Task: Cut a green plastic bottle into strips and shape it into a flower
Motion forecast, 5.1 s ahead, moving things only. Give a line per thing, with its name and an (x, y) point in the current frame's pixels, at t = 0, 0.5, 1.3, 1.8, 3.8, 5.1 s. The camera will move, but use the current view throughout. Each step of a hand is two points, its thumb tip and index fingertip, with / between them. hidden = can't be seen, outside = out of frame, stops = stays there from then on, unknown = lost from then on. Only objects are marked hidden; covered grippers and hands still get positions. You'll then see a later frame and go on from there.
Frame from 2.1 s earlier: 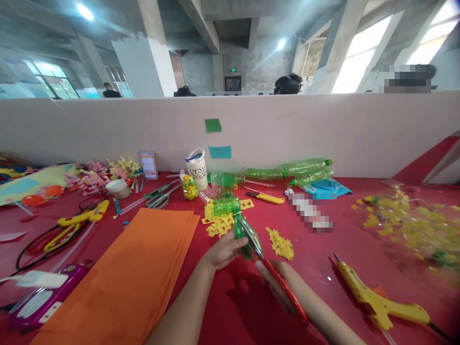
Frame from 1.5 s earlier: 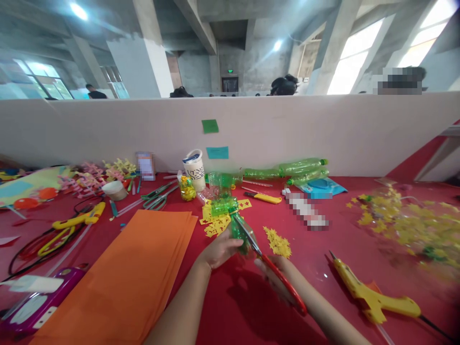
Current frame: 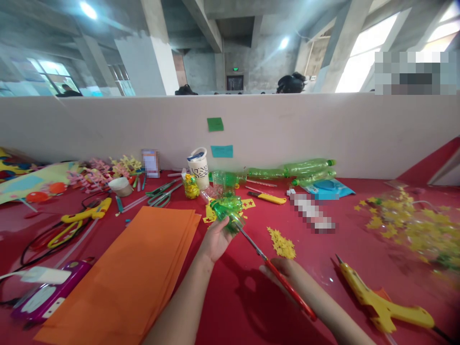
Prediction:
green plastic bottle top: (228, 215) (226, 216) (231, 218) (234, 221) (242, 226) (225, 217)
scissors with red and yellow handles: (270, 265) (270, 266) (269, 265) (268, 265) (269, 261) (272, 254)
left hand: (230, 217)/(232, 214) (223, 213)/(230, 211) (229, 216)/(235, 216) (239, 226)/(234, 212) (245, 228)/(242, 215) (230, 220)/(228, 213)
right hand: (259, 270)/(281, 280) (258, 273)/(281, 281) (258, 271)/(279, 283) (259, 275)/(277, 283) (257, 264)/(274, 280) (260, 261)/(276, 273)

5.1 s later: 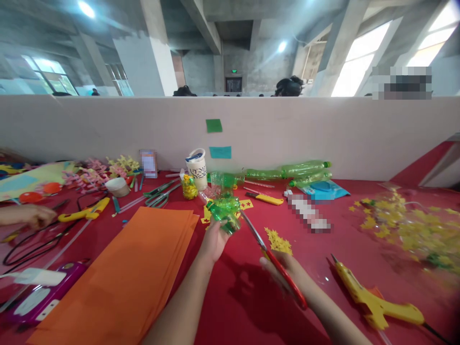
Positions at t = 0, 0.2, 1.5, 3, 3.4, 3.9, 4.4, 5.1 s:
green plastic bottle top: (224, 218) (233, 226) (252, 232) (225, 210) (224, 212) (259, 218) (256, 226) (255, 229)
scissors with red and yellow handles: (270, 254) (271, 253) (280, 245) (236, 257) (238, 261) stops
left hand: (229, 220)/(226, 213) (229, 222)/(234, 216) (251, 231)/(254, 227) (221, 219)/(233, 207) (241, 227)/(244, 229) (263, 242)/(264, 237) (260, 248)/(260, 240) (257, 249)/(257, 239)

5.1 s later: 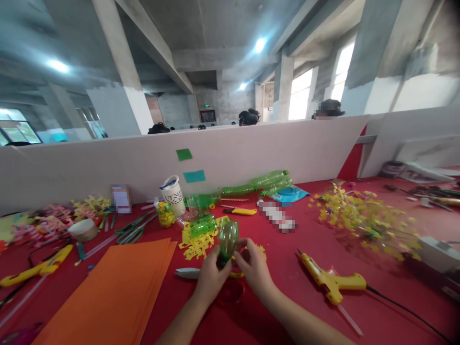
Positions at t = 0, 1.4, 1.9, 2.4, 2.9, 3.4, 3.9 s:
green plastic bottle top: (228, 241) (232, 238) stops
left hand: (231, 259)/(231, 250) (236, 257)/(237, 258) stops
right hand: (237, 253)/(236, 249) (238, 255)/(237, 259) (240, 250)/(237, 248) (239, 253)/(239, 258) (237, 257)/(231, 258) (241, 249)/(236, 249) (241, 248)/(239, 246)

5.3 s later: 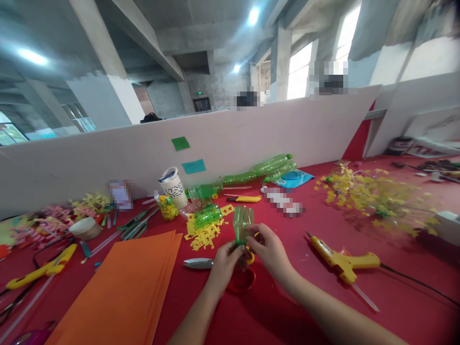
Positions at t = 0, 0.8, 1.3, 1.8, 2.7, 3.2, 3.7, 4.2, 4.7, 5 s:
green plastic bottle top: (243, 225) (244, 226) (238, 221) (233, 189) (238, 182) (232, 179) (222, 175) (220, 175) stops
left hand: (244, 245)/(248, 248) (243, 244)/(246, 249) (238, 239)/(242, 243) (228, 207)/(230, 212) (238, 199)/(242, 205) (234, 199)/(236, 204) (228, 194)/(227, 195) (224, 199)/(222, 199) stops
right hand: (251, 237)/(246, 232) (250, 234)/(247, 228) (248, 232)/(241, 220) (236, 195)/(232, 184) (244, 192)/(237, 173) (238, 192)/(232, 188) (232, 194)/(225, 196) (225, 201)/(217, 205) (223, 203)/(215, 189) (223, 203)/(214, 193)

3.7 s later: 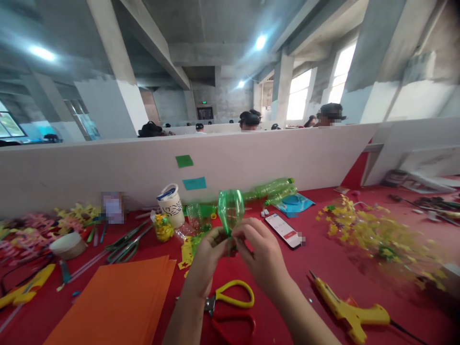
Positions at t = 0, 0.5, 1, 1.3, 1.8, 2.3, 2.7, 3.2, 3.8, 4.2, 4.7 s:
green plastic bottle top: (231, 211) (228, 211) (226, 212) (226, 212) (226, 211) (232, 214) (232, 215) (236, 220) (239, 220) stops
left hand: (236, 235)/(234, 232) (232, 239)/(228, 237) (228, 239)/(226, 236) (229, 240)/(229, 233) (229, 235)/(229, 230) (234, 238)/(233, 233) (235, 239)/(234, 234) (236, 242)/(238, 236) (241, 243)/(242, 241) stops
right hand: (241, 237)/(234, 239) (234, 244)/(224, 248) (231, 246)/(224, 231) (231, 246)/(222, 234) (245, 231)/(233, 228) (241, 232)/(235, 224) (243, 229)/(237, 220) (244, 226)/(240, 217) (240, 231)/(244, 232) (244, 230)/(248, 235) (246, 232)/(246, 237)

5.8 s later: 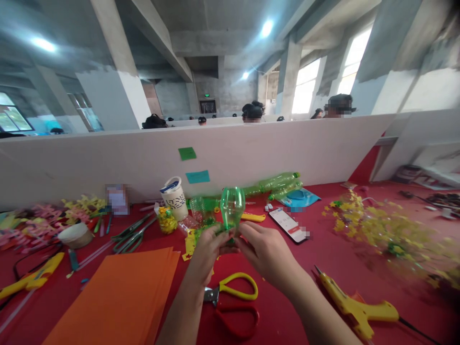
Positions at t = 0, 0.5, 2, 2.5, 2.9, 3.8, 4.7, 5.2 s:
green plastic bottle top: (232, 209) (232, 207) (244, 215) (245, 216) (245, 216) (241, 214) (236, 208) (228, 207)
left hand: (235, 229)/(237, 226) (237, 230)/(238, 226) (242, 237)/(242, 235) (243, 237)/(242, 237) (243, 237)/(243, 236) (241, 234)/(240, 232) (242, 233)/(244, 230) (234, 229)/(235, 225)
right hand: (238, 238)/(237, 245) (249, 233)/(239, 231) (256, 221)/(249, 209) (256, 224)/(250, 212) (258, 222)/(249, 218) (264, 222)/(260, 226) (246, 229)/(238, 231) (237, 233)/(232, 236)

